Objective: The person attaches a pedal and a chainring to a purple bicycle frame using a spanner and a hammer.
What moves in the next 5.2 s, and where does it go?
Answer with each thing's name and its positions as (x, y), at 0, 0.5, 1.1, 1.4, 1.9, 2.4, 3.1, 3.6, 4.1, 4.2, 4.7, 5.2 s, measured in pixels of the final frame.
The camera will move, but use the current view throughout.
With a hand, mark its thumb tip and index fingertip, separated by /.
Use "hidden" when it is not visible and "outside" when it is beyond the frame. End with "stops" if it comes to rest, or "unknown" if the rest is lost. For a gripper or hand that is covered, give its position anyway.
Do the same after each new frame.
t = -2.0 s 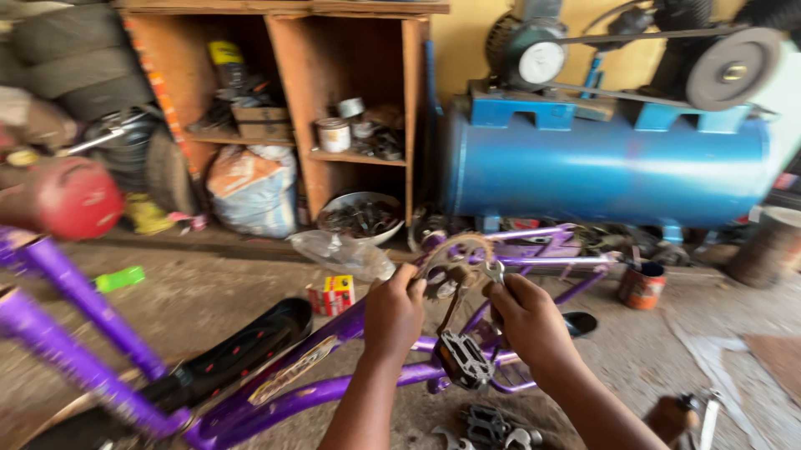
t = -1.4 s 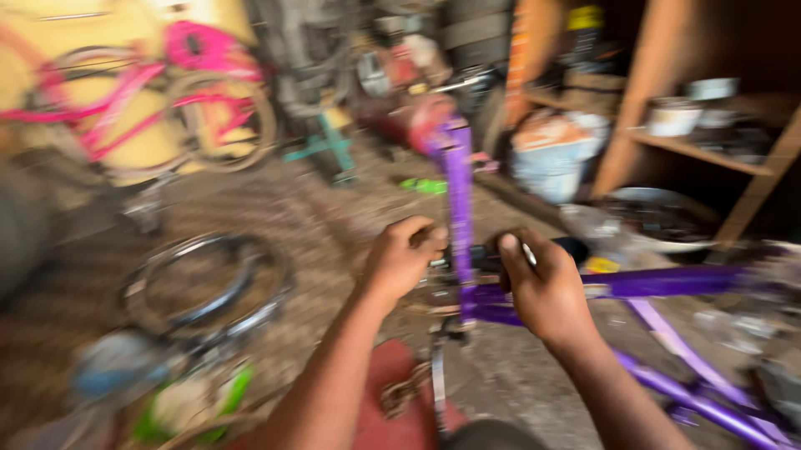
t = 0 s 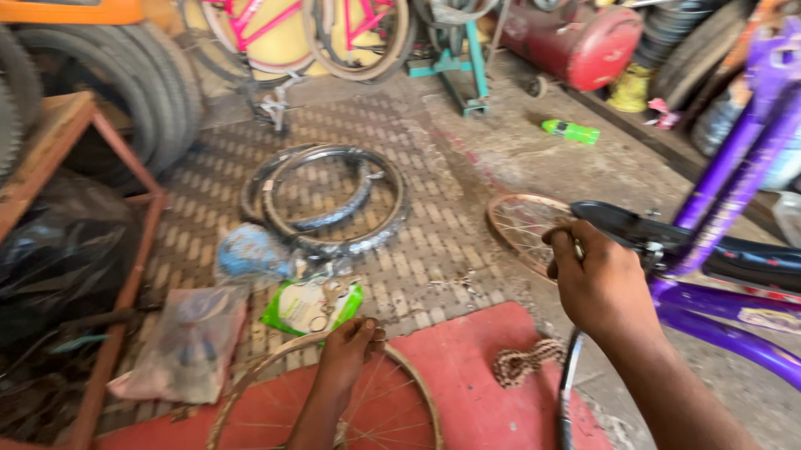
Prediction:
steel open-ended spanner: (578, 250) outside hidden hidden hidden hidden hidden hidden hidden hidden hidden hidden
black pedal with orange reflector: outside outside outside outside outside outside outside (484, 210) (496, 206) (501, 215) (476, 213) (543, 242)
spoked bicycle wheel rim: (344, 413) (344, 413) (344, 413) (344, 413) (344, 413) (344, 413) (344, 413) (344, 413) (332, 442) outside (305, 441) hidden
small clear plastic parts packet: (323, 266) (323, 266) (323, 266) (323, 266) (323, 266) (323, 266) (323, 266) (323, 266) (323, 266) (323, 266) (323, 266) (343, 246)
left hand: (369, 323)/(378, 328) (686, 299)/(674, 319) outside outside outside outside (558, 258)/(540, 250) (314, 231)/(324, 236) (313, 377)/(300, 362) (303, 402)/(291, 387) (296, 369)/(288, 367) (353, 260)/(345, 233)
right hand: (558, 237)/(553, 237) outside unknown

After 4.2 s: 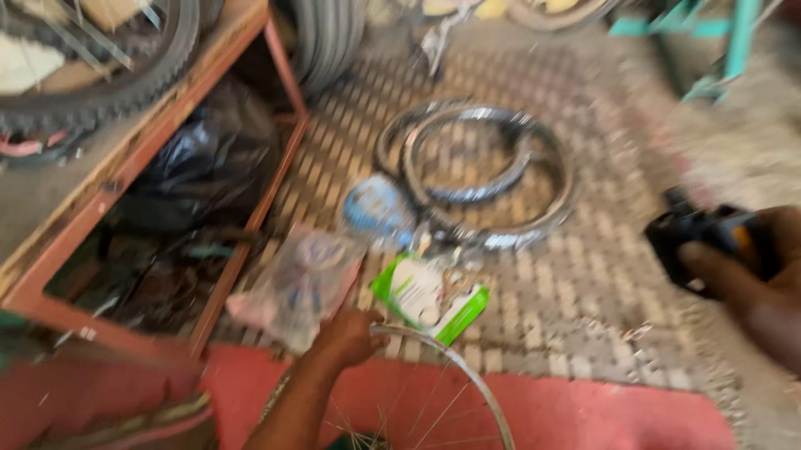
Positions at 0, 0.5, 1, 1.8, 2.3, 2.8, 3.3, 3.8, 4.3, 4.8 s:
black pedal with orange reflector: (707, 247) (661, 230) (734, 296) (698, 331) (706, 349) (660, 354) (642, 325) outside hidden hidden
spoked bicycle wheel rim: (394, 406) (375, 377) hidden hidden hidden hidden hidden hidden hidden hidden
small clear plastic parts packet: (444, 254) (444, 254) (463, 220) (488, 241) (544, 239) (544, 239) (544, 239) hidden hidden hidden
green and white packet: (429, 297) (429, 297) (429, 297) (429, 297) (443, 284) (415, 241) hidden hidden hidden hidden
left hand: (385, 344)/(378, 324) (387, 309)/(380, 304) (470, 224)/(473, 194) (468, 263)/(451, 244) (425, 295)/(396, 261) (483, 296)/(488, 258) (470, 296)/(473, 280) (711, 383)/(706, 358) outside outside
right hand: (689, 251)/(721, 245) (659, 224)/(683, 217) (722, 287)/(758, 279) (696, 312)/(715, 308) (696, 335)/(708, 330) (658, 342)/(680, 343) (638, 314)/(656, 312) outside unknown

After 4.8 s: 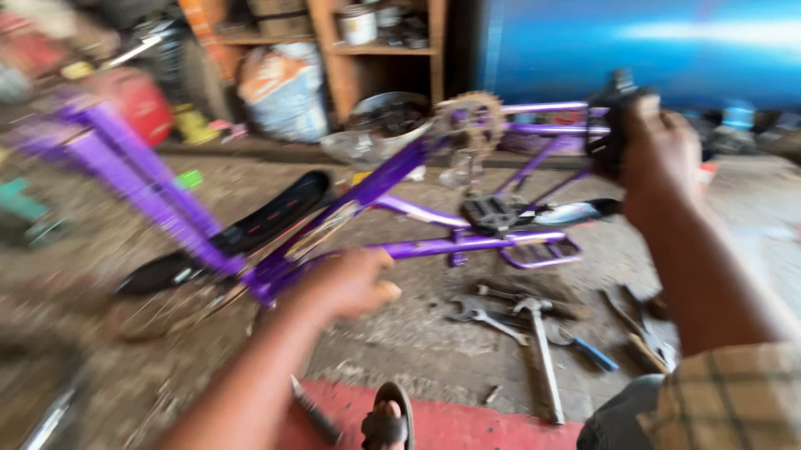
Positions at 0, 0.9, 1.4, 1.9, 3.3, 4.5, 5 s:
black pedal with orange reflector: (616, 127) (703, 225) (685, 188) (663, 83) (582, 139) (574, 143) (575, 140)
rusty crank arm: (503, 295) (519, 298) (577, 194) (548, 98) (531, 142) (526, 149) hidden
left hand: (395, 295)/(386, 262) (507, 293)/(516, 289) (579, 198)/(586, 180) (556, 103)/(560, 81) (538, 141)/(542, 120) (529, 163)/(539, 125) (528, 162)/(535, 134)
right hand: (645, 87)/(626, 109) (700, 211)/(715, 217) (677, 177)/(693, 164) (668, 65)/(682, 32) (583, 127)/(584, 101) (575, 135)/(578, 106) (575, 133)/(576, 104)

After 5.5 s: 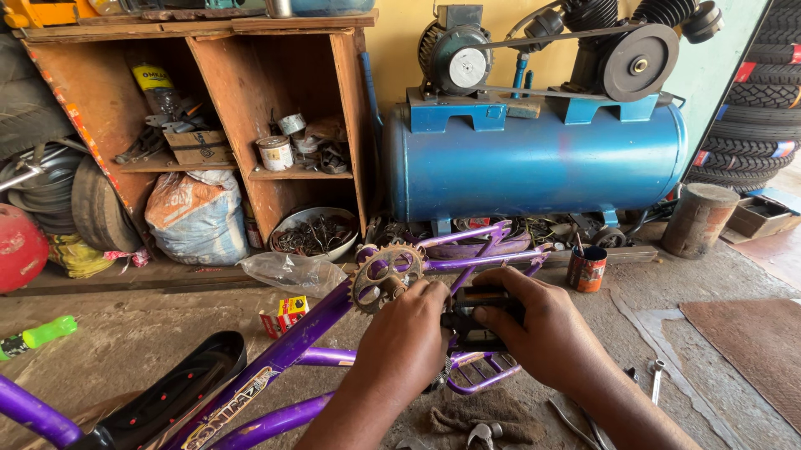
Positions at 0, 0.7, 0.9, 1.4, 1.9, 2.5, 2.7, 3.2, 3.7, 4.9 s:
black pedal with orange reflector: (481, 319) (479, 319) (483, 315) (487, 311) (489, 309) (488, 309) (489, 310) (488, 309) (495, 290) (441, 266)
rusty crank arm: hidden hidden hidden hidden hidden hidden hidden hidden (441, 291) (394, 275)
left hand: (429, 333)/(436, 297) (428, 331)/(441, 297) (435, 329)/(437, 294) (432, 314)/(445, 284) (436, 317)/(448, 290) (436, 320)/(444, 279) (432, 312)/(447, 286) (432, 311)/(446, 283) (444, 287)/(437, 326) (401, 293)/(404, 301)
right hand: (479, 314)/(474, 278) (478, 312)/(473, 279) (482, 311)/(477, 275) (487, 302)/(485, 273) (490, 300)/(490, 271) (488, 302)/(486, 274) (488, 303)/(483, 275) (490, 303)/(485, 275) (503, 277)/(502, 252) outside

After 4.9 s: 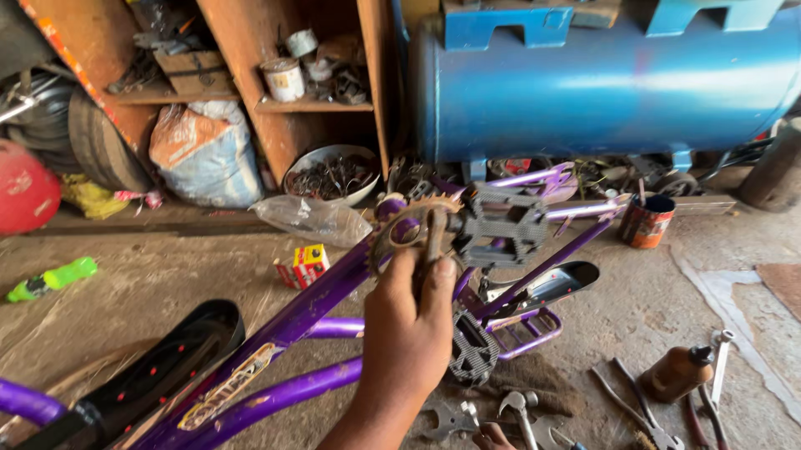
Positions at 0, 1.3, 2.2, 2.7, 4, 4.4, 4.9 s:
steel open-ended spanner: (473, 423) (557, 217) (467, 243) (693, 196) (648, 218) (642, 238) (559, 238)
black pedal with orange reflector: (503, 228) (584, 165) (530, 180) (661, 320) (607, 254) (562, 229) (544, 192)
rusty crank arm: (434, 238) (472, 206) (415, 205) (553, 258) (540, 227) (529, 245) (535, 216)
left hand: (445, 265)/(447, 273) (482, 223)/(461, 204) (427, 226)/(425, 232) (543, 282)/(537, 273) (538, 239)/(522, 212) (539, 265)/(512, 275) (551, 231)/(506, 215)
right hand: (471, 436)/(470, 421) (633, 265)/(641, 300) (528, 405)/(527, 315) (740, 169)/(751, 142) (699, 234)/(755, 249) (704, 261)/(726, 243) (574, 286)/(574, 287)

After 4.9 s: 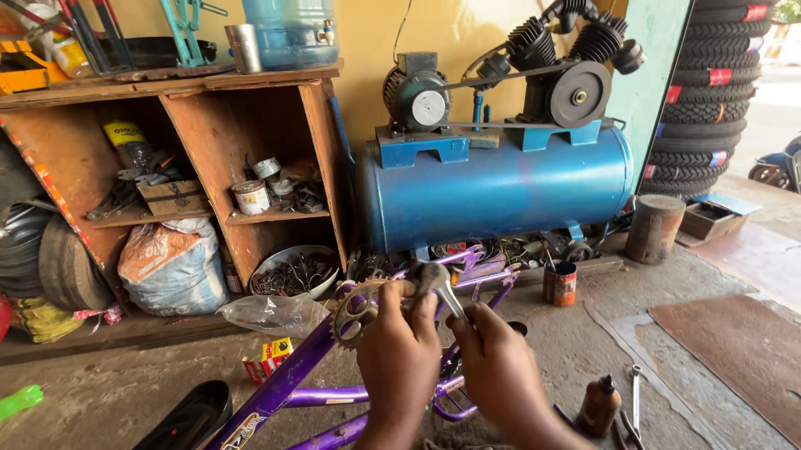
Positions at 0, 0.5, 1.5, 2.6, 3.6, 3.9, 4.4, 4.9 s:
steel open-ended spanner: (451, 300) (481, 256) (452, 294) hidden hidden (463, 295) (435, 335) (451, 355)
black pedal with orange reflector: (425, 275) (420, 263) (482, 349) (512, 403) (487, 401) (464, 382) (426, 335) (403, 312)
rusty crank arm: (423, 288) (373, 272) (414, 279) (478, 344) (462, 335) (437, 340) (394, 349) (366, 338)
left hand: (430, 294)/(410, 289) (379, 279)/(386, 304) (415, 289)/(420, 297) (519, 338)/(474, 298) (450, 296)/(472, 308) (436, 294)/(429, 329) (333, 273)/(363, 296) (279, 281)/(318, 301)
right hand: (452, 325)/(459, 327) (505, 274)/(499, 250) (458, 311)/(451, 311) (496, 253)/(469, 280) (458, 280)/(452, 278) (479, 251)/(465, 248) (477, 310)/(465, 297) (484, 360)/(486, 348)

